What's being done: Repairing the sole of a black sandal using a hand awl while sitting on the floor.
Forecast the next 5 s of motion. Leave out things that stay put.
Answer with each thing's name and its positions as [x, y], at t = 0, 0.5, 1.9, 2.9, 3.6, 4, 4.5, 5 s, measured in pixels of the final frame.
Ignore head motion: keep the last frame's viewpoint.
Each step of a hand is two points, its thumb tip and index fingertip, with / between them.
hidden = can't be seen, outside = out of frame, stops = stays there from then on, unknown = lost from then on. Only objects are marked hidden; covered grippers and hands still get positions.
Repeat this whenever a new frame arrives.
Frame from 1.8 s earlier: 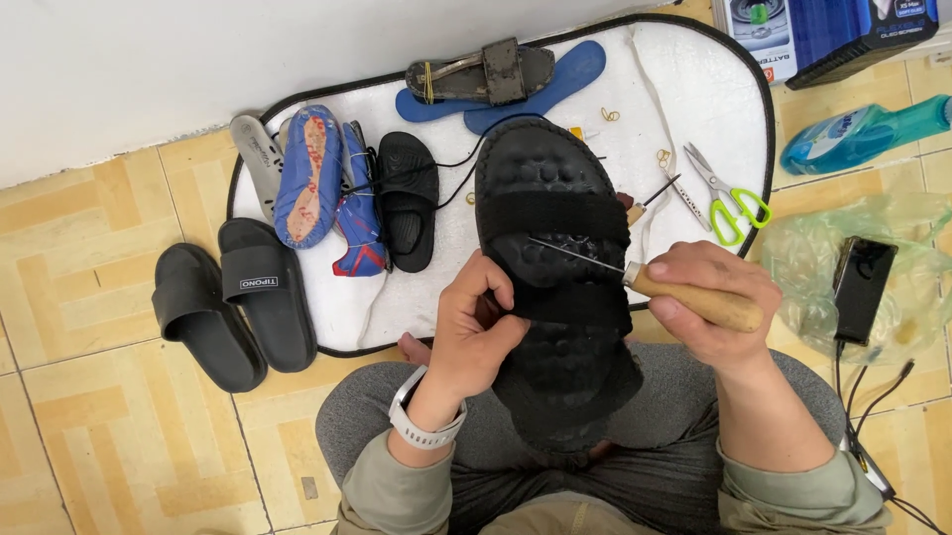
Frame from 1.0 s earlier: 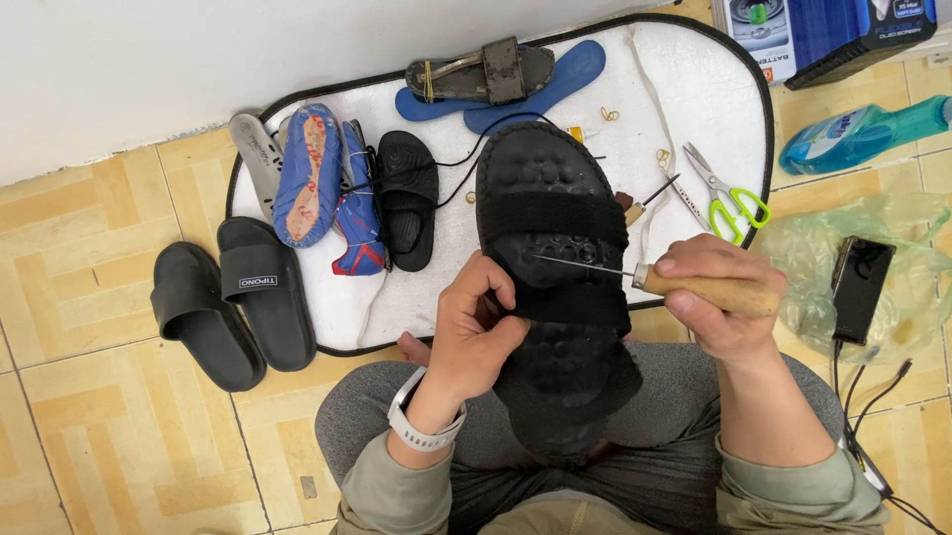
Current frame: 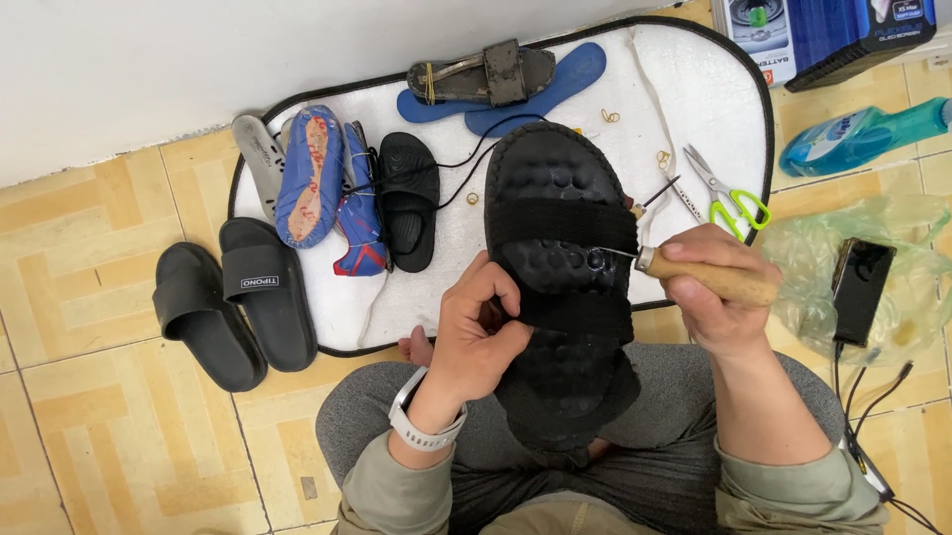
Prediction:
black sandal with fabric straps: [561, 288] [546, 259] [541, 266] [549, 271] stops
large wooden-handled awl: [684, 272] [721, 263] [738, 280] [725, 282] stops
left hand: [521, 325]/[508, 320] [512, 310]/[506, 314] [506, 309]/[488, 316] [508, 317]/[490, 323] [508, 313]/[493, 320] stops
right hand: [673, 282]/[671, 252] [719, 267]/[706, 243] [732, 288]/[718, 259] [718, 295]/[701, 262] [721, 289]/[708, 260] stops

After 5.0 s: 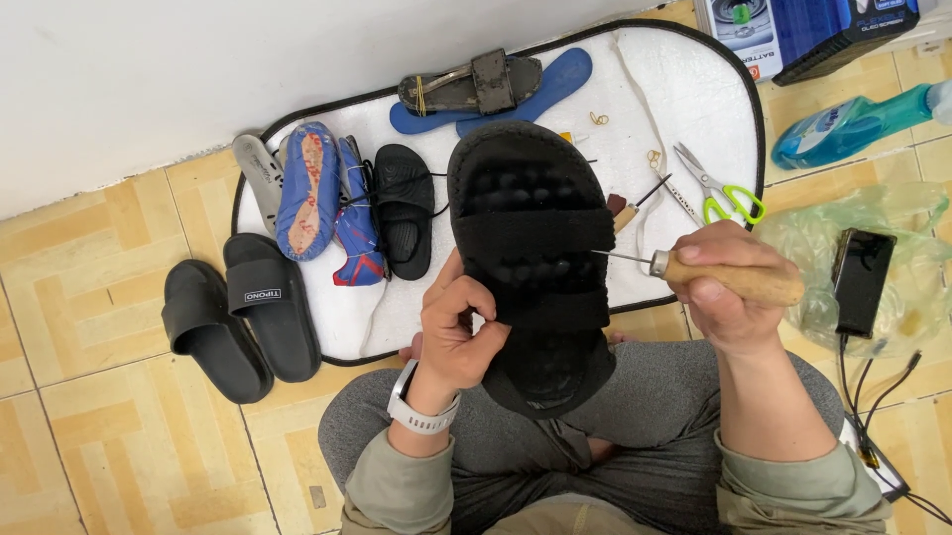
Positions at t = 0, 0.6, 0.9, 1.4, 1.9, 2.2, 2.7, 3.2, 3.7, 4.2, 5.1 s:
black sandal with fabric straps: [531, 270] [532, 273] [532, 268] [516, 247] [512, 244] [510, 245] [506, 243] [480, 253] [468, 244] stops
large wooden-handled awl: [704, 273] [705, 278] [702, 276] [759, 275] [702, 287] [701, 284] [701, 286] [700, 350] [697, 371] stops
left hand: [498, 316]/[482, 324] [497, 318]/[481, 326] [498, 316]/[483, 325] [492, 305]/[484, 299] [490, 303]/[480, 298] [488, 304]/[476, 297] [488, 299]/[474, 296] [465, 276]/[438, 267] [454, 274]/[427, 268] stops
right hand: [698, 284]/[687, 257] [702, 292]/[684, 262] [695, 287]/[679, 263] [770, 276]/[734, 265] [694, 291]/[678, 272] [695, 290]/[681, 272] [692, 287]/[677, 273] [692, 357]/[679, 330] [690, 381]/[675, 354] [685, 375]/[673, 349] [683, 377]/[671, 354]

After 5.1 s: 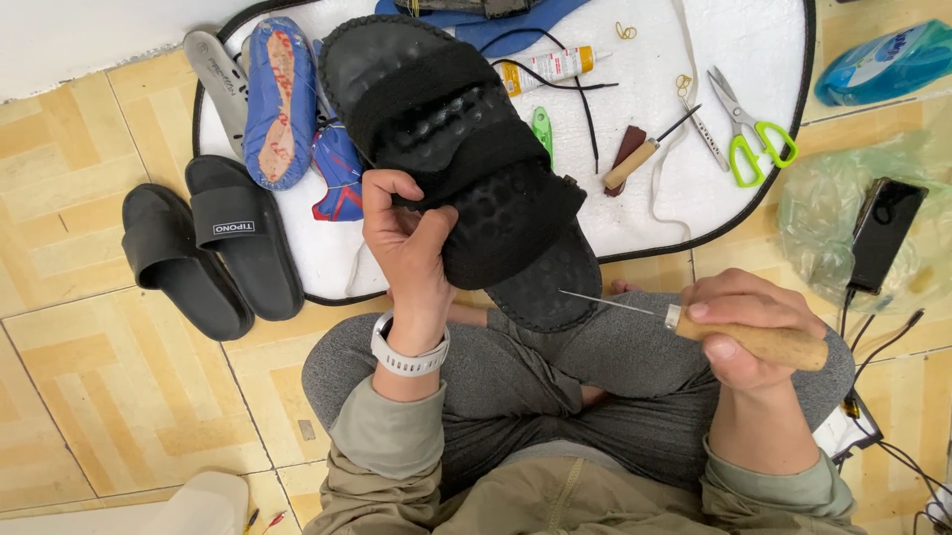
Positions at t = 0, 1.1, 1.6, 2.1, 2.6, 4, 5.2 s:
black sandal with fabric straps: [464, 172] [458, 169] [454, 166] [441, 166] [371, 161] [393, 164] [434, 184]
large wooden-handled awl: [720, 331] [752, 330] [759, 323] [766, 302] [575, 199] [687, 217] [650, 293]
green-handled paintbrush: [543, 135] [543, 135] [543, 135] [543, 135] [542, 152] [711, 199] [549, 134]
left hand: [446, 213]/[411, 205] [440, 212]/[406, 208] [437, 211]/[405, 206] [429, 207]/[397, 205] [366, 211]/[334, 212] [388, 216]/[362, 211] [408, 212]/[374, 200]
right hand: [707, 338]/[694, 311] [745, 336]/[730, 306] [751, 323]/[745, 307] [759, 305]/[745, 284] [536, 194]/[560, 194] [668, 191]/[694, 196] [612, 289]/[608, 272]

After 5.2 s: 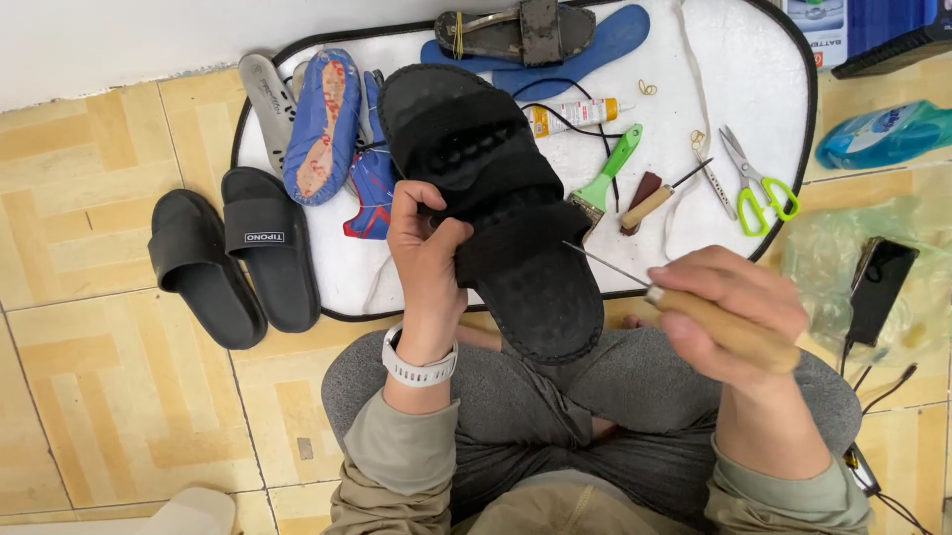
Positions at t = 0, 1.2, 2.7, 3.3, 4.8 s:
black sandal with fabric straps: [492, 208] [497, 205] [499, 179] [499, 193] [494, 197]
large wooden-handled awl: [699, 318] [670, 324] [687, 341] [690, 349] [741, 360]
left hand: [464, 232]/[436, 218] [475, 234]/[447, 221] [500, 235]/[465, 231] [494, 237]/[462, 244] [485, 225]/[451, 238]
right hand: [664, 313]/[657, 297] [640, 305]/[631, 291] [650, 324]/[648, 305] [658, 335]/[652, 305] [712, 348]/[689, 320]

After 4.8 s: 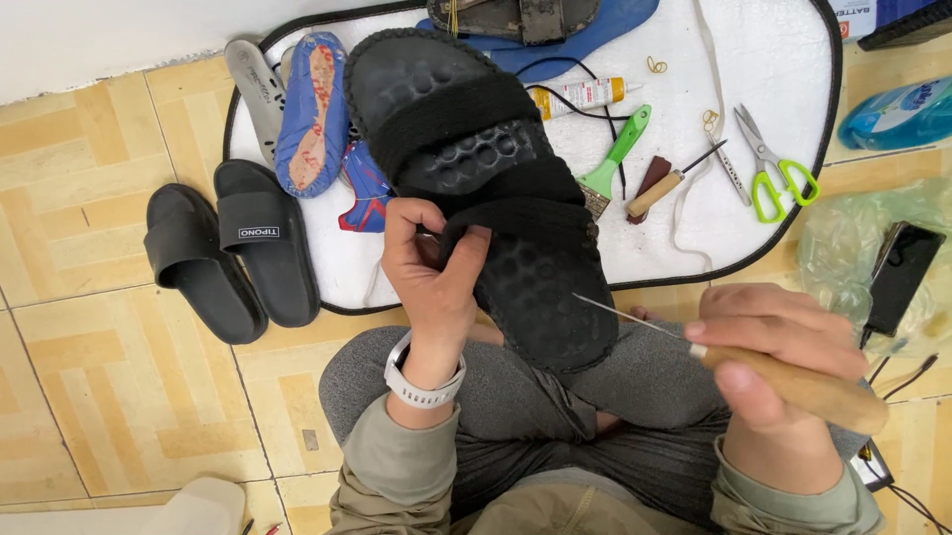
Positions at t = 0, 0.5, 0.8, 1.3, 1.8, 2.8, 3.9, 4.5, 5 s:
black sandal with fabric straps: [485, 196] [468, 197] [461, 195] [460, 194] [461, 192] [454, 190] [453, 190] [470, 193] [480, 195]
large wooden-handled awl: [753, 374] [737, 390] [733, 410] [711, 417] [707, 415] [704, 411] [704, 403] [768, 392] [788, 394]
left hand: [476, 226]/[439, 242] [453, 219]/[416, 234] [444, 218]/[407, 237] [443, 218]/[411, 240] [443, 217]/[410, 238] [439, 220]/[406, 241] [436, 220]/[402, 238] [457, 231]/[425, 249] [465, 229]/[432, 247]
right hand: [721, 361]/[696, 328] [708, 380]/[681, 344] [708, 395]/[692, 351] [686, 408]/[674, 366] [688, 403]/[676, 362] [686, 399]/[678, 358] [683, 384]/[674, 347] [690, 366]/[712, 340] [651, 315]/[643, 312]

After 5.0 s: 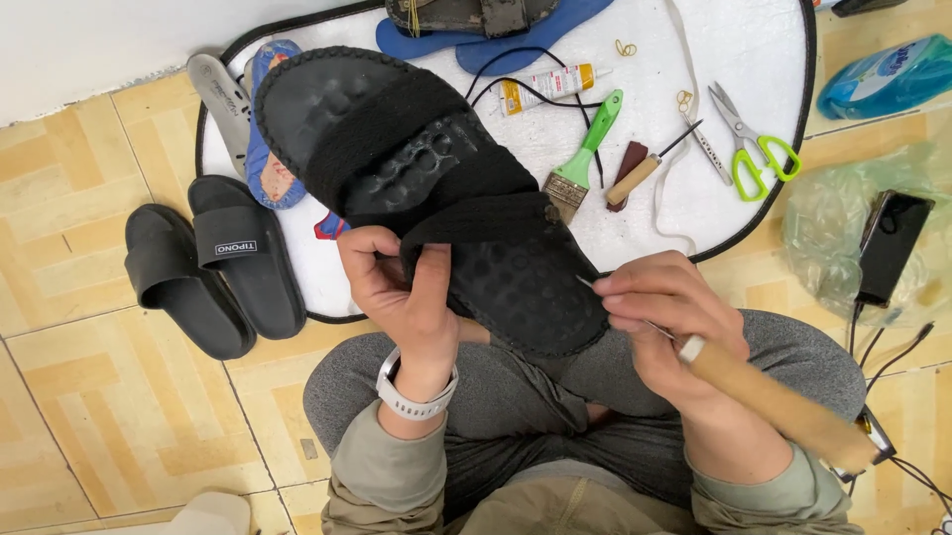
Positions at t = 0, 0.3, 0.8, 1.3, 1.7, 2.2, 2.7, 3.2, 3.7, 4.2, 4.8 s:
large wooden-handled awl: [747, 386] [768, 349] [754, 312] [757, 318] [757, 326] [755, 339] [737, 346] [738, 340] [736, 335] [741, 328] [741, 328]
right hand: [609, 312]/[602, 309] [630, 313]/[618, 311] [624, 296]/[614, 297] [629, 299]/[616, 302] [623, 305]/[613, 306] [616, 317]/[608, 315] [608, 314]/[599, 312] [605, 308]/[597, 306] stops

